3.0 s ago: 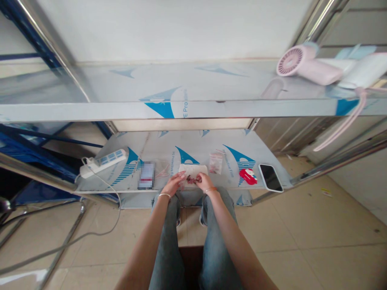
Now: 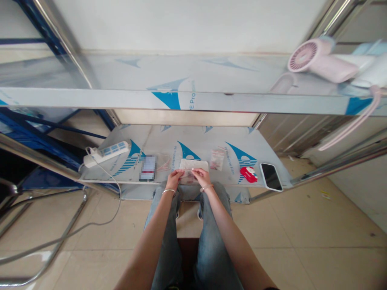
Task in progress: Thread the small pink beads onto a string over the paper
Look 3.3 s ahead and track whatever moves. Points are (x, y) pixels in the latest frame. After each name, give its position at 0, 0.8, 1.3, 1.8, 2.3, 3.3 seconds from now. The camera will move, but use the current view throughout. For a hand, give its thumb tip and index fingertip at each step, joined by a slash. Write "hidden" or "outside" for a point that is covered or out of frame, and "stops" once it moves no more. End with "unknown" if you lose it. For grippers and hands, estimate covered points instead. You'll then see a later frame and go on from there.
small clear zip bag: (187, 176) (188, 176) (187, 176) (188, 176) (188, 176) (204, 165)
left hand: (185, 170)/(182, 173) (186, 172)/(184, 174) (188, 173)/(187, 175) (189, 175)/(188, 176) (190, 173)/(192, 174) (193, 181)/(192, 179)
right hand: (191, 170)/(192, 172) (192, 171)/(192, 172) (189, 174)/(189, 174) (189, 175)/(189, 176) (190, 174)/(191, 177) (211, 162)/(212, 169)

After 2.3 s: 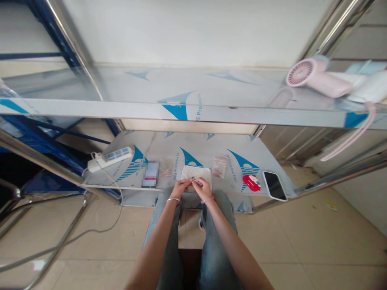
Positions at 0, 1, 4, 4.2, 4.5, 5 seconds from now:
small clear zip bag: (191, 183) (206, 173) (219, 166) stops
left hand: (193, 180)/(194, 181) (196, 188)/(194, 185) unknown
right hand: (192, 181)/(193, 184) (213, 169)/(214, 176) (193, 248)/(193, 241) (191, 249)/(192, 242) (190, 249)/(190, 245) (191, 251)/(189, 247)

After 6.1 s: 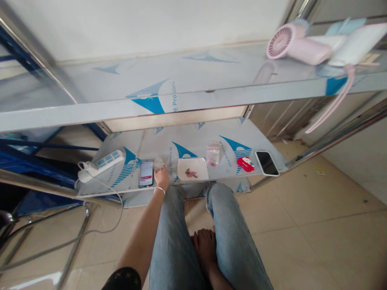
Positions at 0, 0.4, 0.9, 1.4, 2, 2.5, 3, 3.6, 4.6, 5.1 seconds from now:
small clear zip bag: (160, 163) (160, 161) (186, 164) (185, 167) (193, 167) (190, 169) (192, 168) (200, 167) (182, 169) (180, 170)
left hand: (165, 172)/(165, 169) (161, 167)/(161, 165) (186, 172)/(190, 165) (183, 172)/(186, 165) (191, 171)/(194, 165) (187, 170)/(190, 167) (191, 172)/(194, 169) (199, 171)/(201, 170) (177, 176)/(181, 169) (178, 179)/(182, 167)
right hand: (197, 234)/(195, 238) (186, 201)/(183, 200) (186, 169)/(184, 169) (186, 169)/(182, 169) (195, 167)/(192, 168) (193, 169)/(189, 170) (195, 170)/(193, 171) (201, 167)/(199, 170) (182, 173)/(180, 165) (182, 178)/(179, 172)

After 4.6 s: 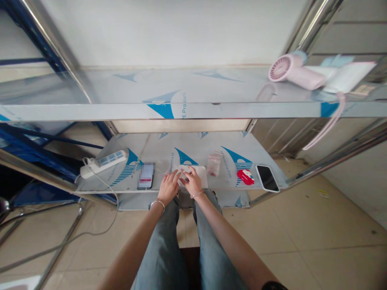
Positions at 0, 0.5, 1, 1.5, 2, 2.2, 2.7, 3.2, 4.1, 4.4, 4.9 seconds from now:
small clear zip bag: (181, 175) (180, 176) (176, 178) (178, 177) (185, 177) (186, 176) (174, 174) (170, 176) (179, 176) (176, 176) (175, 177)
left hand: (176, 181)/(181, 174) (177, 184)/(182, 173) (177, 178)/(175, 170) (180, 178)/(178, 170) (186, 181)/(186, 172) (187, 181)/(186, 172) (179, 174)/(175, 170) (176, 174)/(171, 170) (183, 177)/(181, 170) (181, 175)/(177, 169) (180, 174)/(175, 170)
right hand: (181, 179)/(181, 171) (180, 184)/(179, 177) (195, 174)/(194, 173) (196, 181)/(195, 179) (195, 173)/(194, 173) (192, 171)/(191, 172) (196, 178)/(191, 176) (195, 177)/(195, 177) (194, 177)/(194, 174) (189, 182)/(190, 181) (188, 185)/(188, 183)

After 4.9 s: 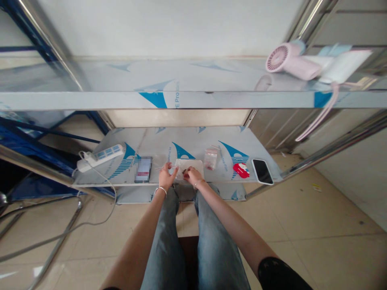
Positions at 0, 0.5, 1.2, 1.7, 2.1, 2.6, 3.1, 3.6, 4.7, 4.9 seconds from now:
small clear zip bag: (172, 170) (177, 169) (180, 170) (178, 170) (174, 170) (176, 170) (177, 170) (179, 170) (171, 169) (170, 169)
left hand: (177, 168)/(172, 164) (179, 171)/(176, 164) (182, 173)/(181, 164) (181, 171)/(179, 164) (178, 169)/(174, 163) (180, 171)/(176, 163) (180, 173)/(179, 164) (181, 173)/(180, 164) (176, 168)/(170, 161) (175, 168)/(171, 161)
right hand: (184, 178)/(184, 177) (186, 167)/(185, 167) (184, 166)/(183, 167) (189, 163)/(187, 163) (187, 176)/(188, 176) (187, 176)/(187, 175) (189, 166)/(188, 165) (184, 166)/(183, 165) (186, 175)/(187, 175) (185, 176)/(186, 175)

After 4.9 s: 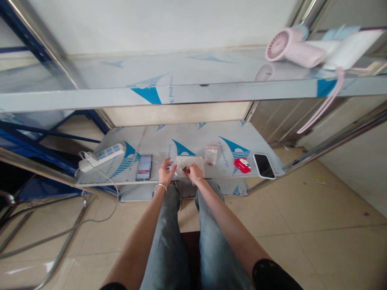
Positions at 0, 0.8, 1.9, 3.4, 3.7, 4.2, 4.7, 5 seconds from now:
small clear zip bag: (171, 167) (171, 168) (174, 167) (180, 168) (181, 167) (188, 155) (185, 155) (183, 155)
left hand: (176, 165)/(171, 158) (176, 167)/(172, 159) (178, 168)/(175, 159) (181, 169)/(180, 159) (186, 171)/(182, 161) (192, 155)/(189, 154) (189, 147)/(188, 150) (183, 147)/(181, 150)
right hand: (186, 173)/(187, 172) (186, 169)/(186, 170) (193, 169)/(193, 164) (182, 165)/(182, 164) (185, 165)/(184, 167) (192, 148)/(190, 150) (188, 149)/(190, 147) (187, 150)/(188, 151)

